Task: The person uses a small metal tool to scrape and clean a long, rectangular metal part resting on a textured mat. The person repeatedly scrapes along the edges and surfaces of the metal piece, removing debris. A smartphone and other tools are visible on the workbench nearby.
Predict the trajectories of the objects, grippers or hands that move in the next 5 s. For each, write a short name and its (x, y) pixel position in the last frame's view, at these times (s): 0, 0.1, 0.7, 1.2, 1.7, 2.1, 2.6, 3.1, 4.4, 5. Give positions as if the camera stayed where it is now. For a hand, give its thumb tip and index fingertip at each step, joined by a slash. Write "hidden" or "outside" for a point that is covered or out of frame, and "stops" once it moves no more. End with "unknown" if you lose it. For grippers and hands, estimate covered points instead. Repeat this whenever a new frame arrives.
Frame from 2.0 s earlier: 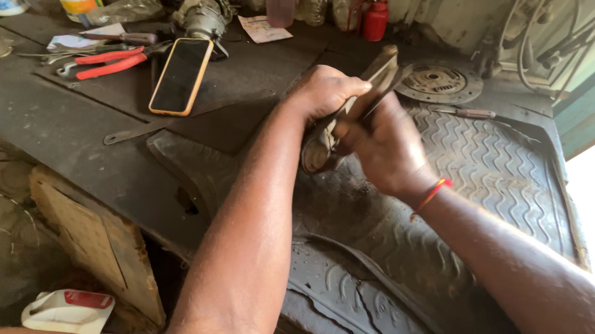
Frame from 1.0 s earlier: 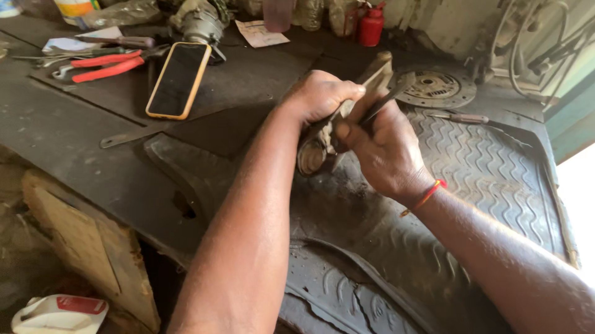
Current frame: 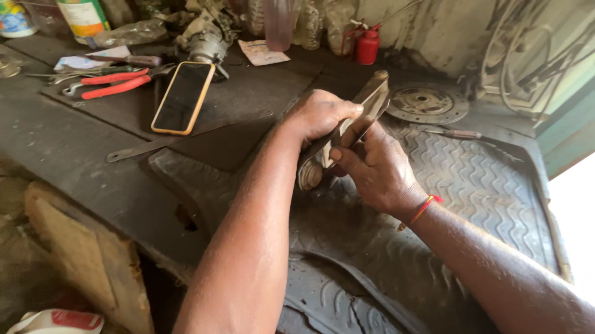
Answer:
left hand: (356, 108)/(351, 121) (356, 110)/(347, 124) (355, 109)/(347, 124) (357, 114)/(347, 124) (355, 114)/(347, 123) (359, 119)/(341, 128) (358, 119)/(343, 126) stops
right hand: (334, 153)/(346, 145) (337, 150)/(347, 146) (334, 140)/(342, 132) (329, 155)/(328, 147) (383, 146)/(378, 136) (353, 201)/(349, 169) (351, 204)/(341, 187) (351, 200)/(333, 182) (346, 199)/(334, 189) (342, 202)/(328, 183)

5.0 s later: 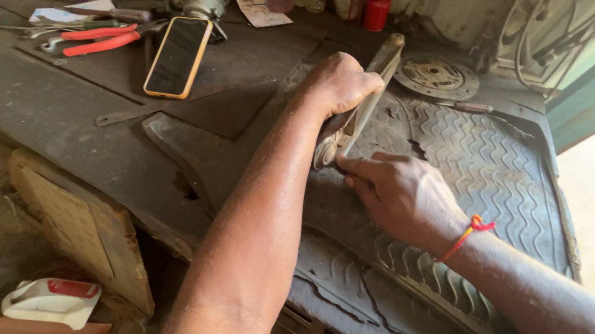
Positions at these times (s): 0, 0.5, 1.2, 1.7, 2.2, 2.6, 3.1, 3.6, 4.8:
right hand: (355, 177)/(339, 158) (348, 186)/(336, 167) (366, 170)/(355, 150) (357, 177)/(347, 160) (351, 185)/(346, 169) (363, 163)/(360, 145) (355, 166)/(349, 154) (388, 154)/(383, 138) (370, 159)/(366, 147)

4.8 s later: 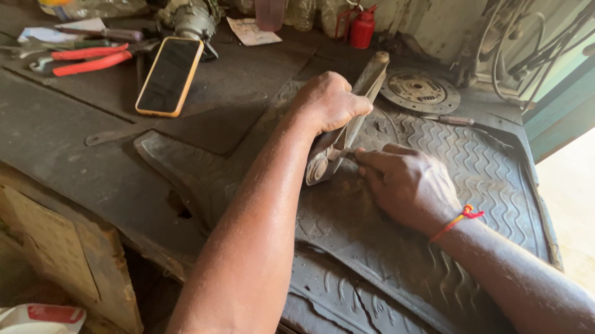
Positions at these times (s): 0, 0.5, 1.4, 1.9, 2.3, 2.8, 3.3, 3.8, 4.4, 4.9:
right hand: (362, 170)/(358, 158) (362, 168)/(351, 163) (370, 186)/(364, 156) (410, 163)/(373, 140) (365, 185)/(354, 168) (348, 183)/(344, 166) (353, 177)/(348, 172) (346, 170)/(344, 167) (341, 179)/(337, 170) (342, 174)/(338, 167)

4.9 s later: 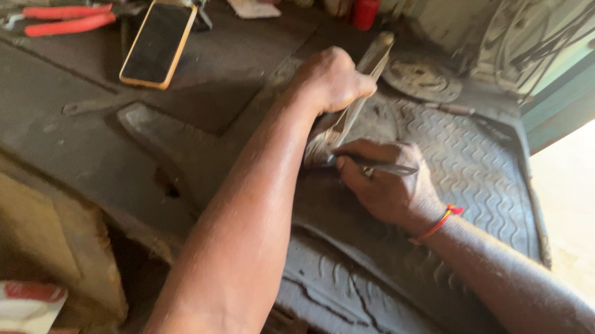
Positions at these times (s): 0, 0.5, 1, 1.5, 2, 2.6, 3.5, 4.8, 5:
right hand: (342, 161)/(339, 154) (336, 165)/(336, 158) (340, 180)/(335, 169) (337, 175)/(333, 164) (339, 170)/(337, 158) (338, 175)/(339, 158) (354, 171)/(343, 152) (353, 150)/(354, 142) (360, 141)/(361, 132)

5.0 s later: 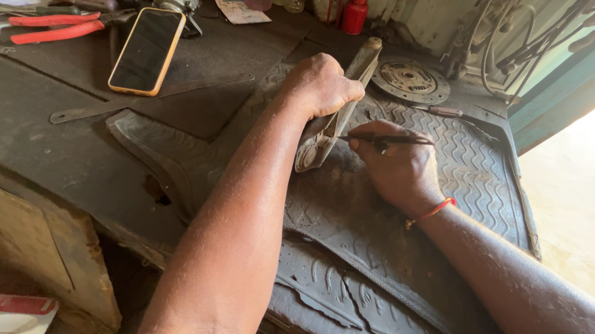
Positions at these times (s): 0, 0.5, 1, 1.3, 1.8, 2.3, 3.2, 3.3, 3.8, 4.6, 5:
right hand: (354, 144)/(355, 135) (346, 147)/(345, 137) (342, 147)/(342, 138) (347, 140)/(350, 131) (330, 166)/(328, 157) (330, 176)/(329, 166) (342, 155)/(344, 144) (343, 156)/(344, 146) (341, 156)/(341, 147) (348, 147)/(348, 137) (341, 158)/(343, 147)

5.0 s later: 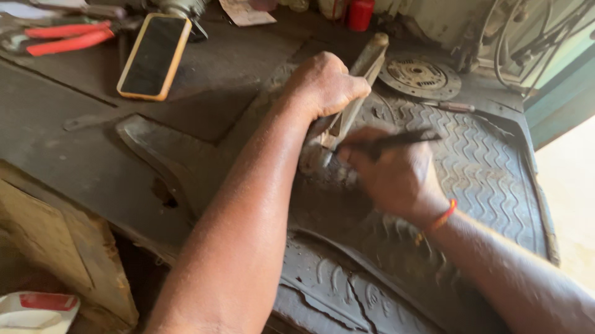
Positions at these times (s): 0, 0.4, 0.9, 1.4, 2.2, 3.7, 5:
left hand: (358, 92)/(340, 97) (357, 92)/(338, 98) (358, 91)/(339, 94) (355, 91)/(338, 94) (360, 93)/(344, 99) (359, 91)/(338, 97) (372, 90)/(341, 95)
right hand: (345, 156)/(347, 145) (349, 151)/(350, 138) (355, 145)/(351, 141) (348, 125)/(347, 131) (341, 138)/(336, 147) (341, 134)/(334, 136) (334, 141)/(348, 144)

